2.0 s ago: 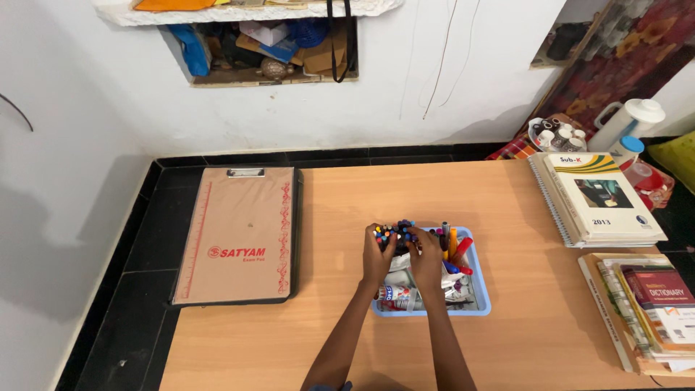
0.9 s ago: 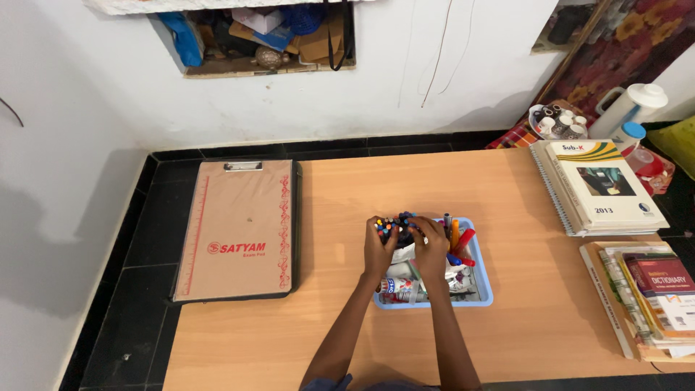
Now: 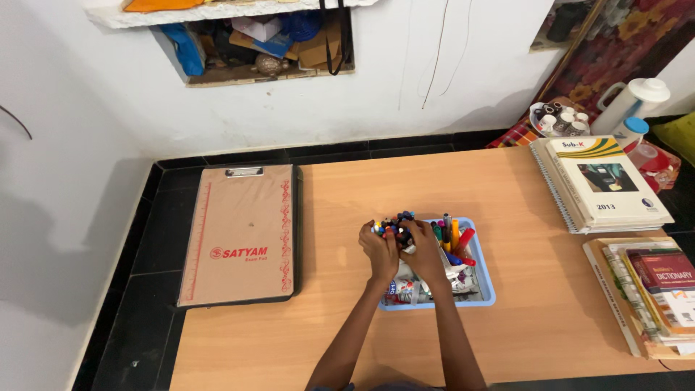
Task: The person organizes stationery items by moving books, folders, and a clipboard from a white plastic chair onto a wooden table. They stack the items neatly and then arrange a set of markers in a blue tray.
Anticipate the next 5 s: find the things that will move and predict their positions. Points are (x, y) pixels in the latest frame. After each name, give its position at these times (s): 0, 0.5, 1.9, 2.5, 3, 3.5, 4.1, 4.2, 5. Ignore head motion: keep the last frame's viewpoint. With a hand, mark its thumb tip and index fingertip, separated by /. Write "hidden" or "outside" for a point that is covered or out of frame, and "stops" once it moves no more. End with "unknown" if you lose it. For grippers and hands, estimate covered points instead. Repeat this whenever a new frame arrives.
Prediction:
left hand: (390, 229)/(372, 222) (393, 241)/(375, 229) (398, 241)/(393, 229) (394, 246)/(394, 230) (393, 243)/(393, 223) (395, 239)/(391, 224) stops
right hand: (398, 250)/(403, 222) (397, 242)/(401, 223) (402, 235)/(403, 222) (399, 240)/(403, 220) (400, 246)/(406, 215) (401, 242)/(403, 219) (402, 236)/(405, 220) (403, 236)/(407, 219) (398, 239)/(405, 217)

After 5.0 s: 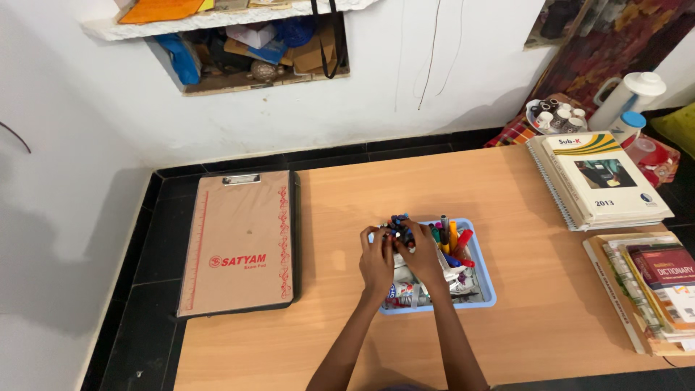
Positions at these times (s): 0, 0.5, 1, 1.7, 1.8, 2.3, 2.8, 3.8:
left hand: (389, 239)/(387, 232) (379, 235)/(374, 223) (385, 240)/(379, 234) (378, 237)/(373, 232) (378, 236)/(372, 231) (384, 236)/(372, 231) (399, 254)/(372, 229) (394, 240)/(387, 224)
right hand: (396, 242)/(403, 220) (399, 233)/(410, 211) (398, 233)/(410, 220) (413, 235)/(406, 216) (412, 236)/(406, 215) (409, 234)/(407, 217) (408, 245)/(413, 225) (401, 247)/(405, 221)

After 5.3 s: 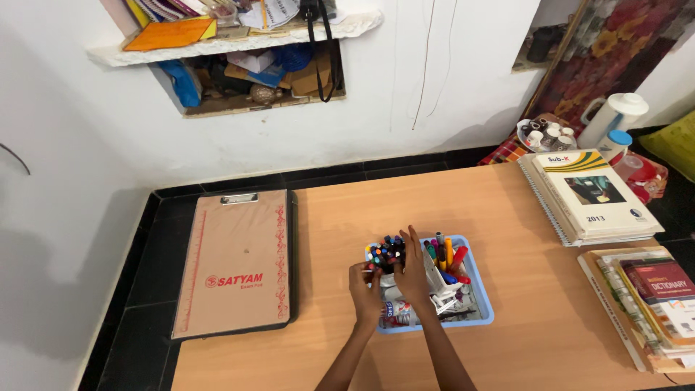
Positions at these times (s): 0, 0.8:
right hand: (400, 263)/(402, 232) (392, 251)/(396, 227)

